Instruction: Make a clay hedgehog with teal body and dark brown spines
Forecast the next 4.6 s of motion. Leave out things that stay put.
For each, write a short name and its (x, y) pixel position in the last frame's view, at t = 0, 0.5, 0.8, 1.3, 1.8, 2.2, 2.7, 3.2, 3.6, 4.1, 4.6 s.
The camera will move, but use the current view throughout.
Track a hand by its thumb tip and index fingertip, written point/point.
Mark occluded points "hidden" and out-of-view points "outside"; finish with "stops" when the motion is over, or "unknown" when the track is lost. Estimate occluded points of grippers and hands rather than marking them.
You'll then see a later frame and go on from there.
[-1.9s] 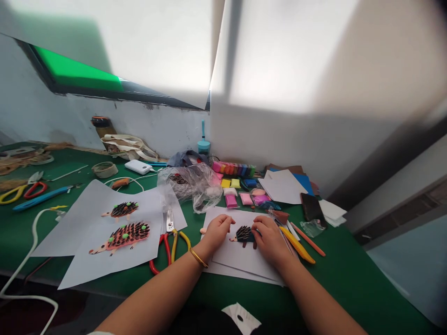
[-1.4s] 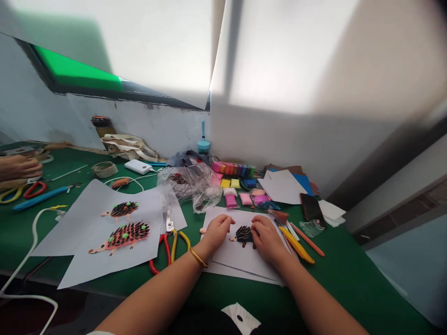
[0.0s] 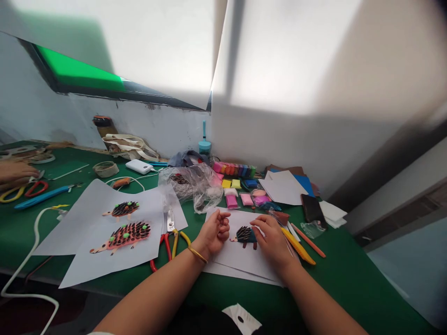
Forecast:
dark brown seed spine: hidden (227, 228) (248, 225) (247, 231) (248, 226) (255, 223) (256, 233) (253, 235) hidden hidden hidden
left hand: (221, 209)/(229, 215) (215, 207)/(230, 211) (216, 206)/(229, 211) (248, 235)/(246, 236) (242, 229)/(244, 227) (244, 257)/(244, 221) stops
right hand: (255, 227)/(249, 224) (231, 231)/(226, 228) (252, 224)/(245, 225) (255, 231)/(249, 233) (256, 225)/(252, 222) (260, 224)/(256, 221) (259, 234)/(256, 237) (257, 235)/(254, 238) (257, 235)/(254, 235) (256, 234)/(254, 238) (255, 234)/(254, 238)

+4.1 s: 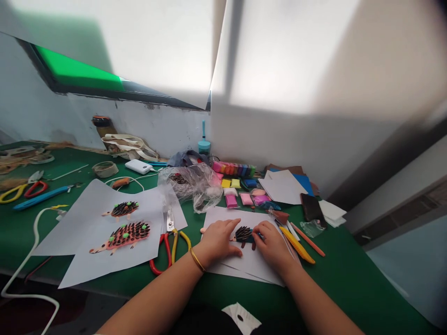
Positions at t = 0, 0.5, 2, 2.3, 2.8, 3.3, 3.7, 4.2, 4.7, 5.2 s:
dark brown seed spine: hidden hidden (238, 237) (243, 237) (245, 234) (256, 229) (253, 234) hidden hidden hidden
left hand: (242, 259)/(241, 220) (242, 259)/(241, 220) (216, 208)/(244, 211) (228, 215)/(247, 215) (247, 236)/(245, 232) (243, 258)/(242, 217) unknown
right hand: (256, 233)/(254, 237) (255, 234)/(253, 238) (242, 240)/(237, 232) (246, 238)/(241, 237) (247, 240)/(242, 232) (259, 230)/(257, 232) (256, 236)/(255, 240) (254, 236)/(253, 240) (256, 237)/(254, 238) (258, 236)/(257, 236)

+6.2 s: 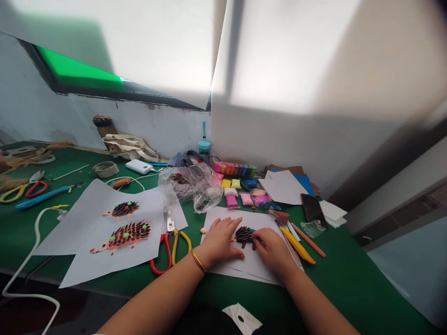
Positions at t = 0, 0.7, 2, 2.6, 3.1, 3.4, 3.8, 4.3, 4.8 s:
left hand: (243, 261)/(242, 220) (243, 260)/(242, 220) (251, 252)/(248, 225) (252, 254)/(248, 226) (251, 253)/(246, 223) (250, 246)/(245, 221) (185, 183)/(184, 183) (201, 174)/(198, 172) (180, 167)/(186, 168)
right hand: (256, 238)/(253, 241) (256, 239)/(255, 239) (255, 237)/(255, 242) (255, 237)/(254, 242) (255, 236)/(254, 242) (257, 232)/(256, 236) (260, 229)/(256, 231) stops

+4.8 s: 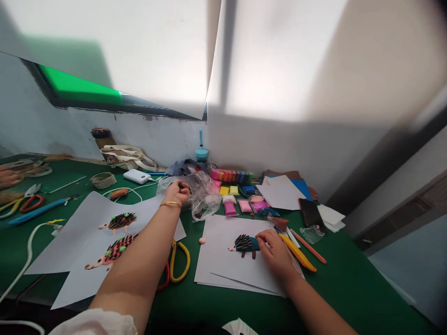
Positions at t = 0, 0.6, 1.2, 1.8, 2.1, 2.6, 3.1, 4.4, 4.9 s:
handful of dark brown seeds: (183, 189) (215, 224) hidden hidden hidden hidden hidden hidden hidden
dark brown seed spine: hidden hidden (241, 236) (244, 230) (255, 230) (255, 235) (260, 230) (251, 237) hidden
left hand: (179, 176)/(184, 177) (213, 207)/(216, 214) (242, 219)/(242, 237) (240, 217)/(241, 229) (220, 210)/(223, 221) stops
right hand: (260, 238)/(255, 241) (257, 238)/(252, 239) (245, 235)/(241, 237) (251, 227)/(248, 232) (258, 228)/(257, 231) (259, 232)/(257, 236) (263, 228)/(260, 230) (255, 233)/(251, 230) (255, 235)/(250, 231)

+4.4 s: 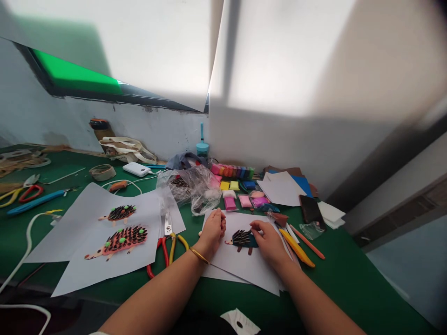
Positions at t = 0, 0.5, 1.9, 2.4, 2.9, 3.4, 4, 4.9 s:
handful of dark brown seeds: hidden hidden hidden (227, 227) (234, 238) hidden hidden hidden
left hand: (223, 207)/(224, 217) (223, 207)/(224, 217) (222, 207)/(224, 217) (225, 209)/(239, 218) (239, 219)/(239, 234) (237, 217)/(240, 217) (226, 212)/(227, 214) (228, 212)/(228, 214)
right hand: (254, 228)/(250, 224) (254, 230)/(249, 226) (255, 230)/(248, 222) (250, 228)/(245, 224) (240, 228)/(234, 231) (254, 223)/(250, 224) (257, 231)/(253, 229) (256, 232)/(251, 222)

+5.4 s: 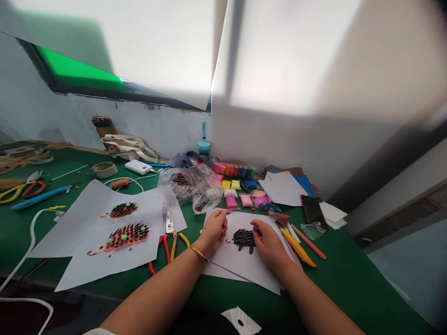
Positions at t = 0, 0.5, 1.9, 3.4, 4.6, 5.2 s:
dark brown seed spine: hidden hidden hidden hidden (236, 229) (256, 231)
left hand: (229, 211)/(229, 213) (230, 211)/(229, 214) (230, 211)/(229, 214) (230, 212)/(230, 214) (238, 216)/(244, 223) (229, 211)/(229, 215)
right hand: (256, 232)/(250, 223) (256, 233)/(249, 224) (255, 230)/(252, 234) (256, 229)/(253, 231) (236, 229)/(232, 230) (261, 229)/(258, 230)

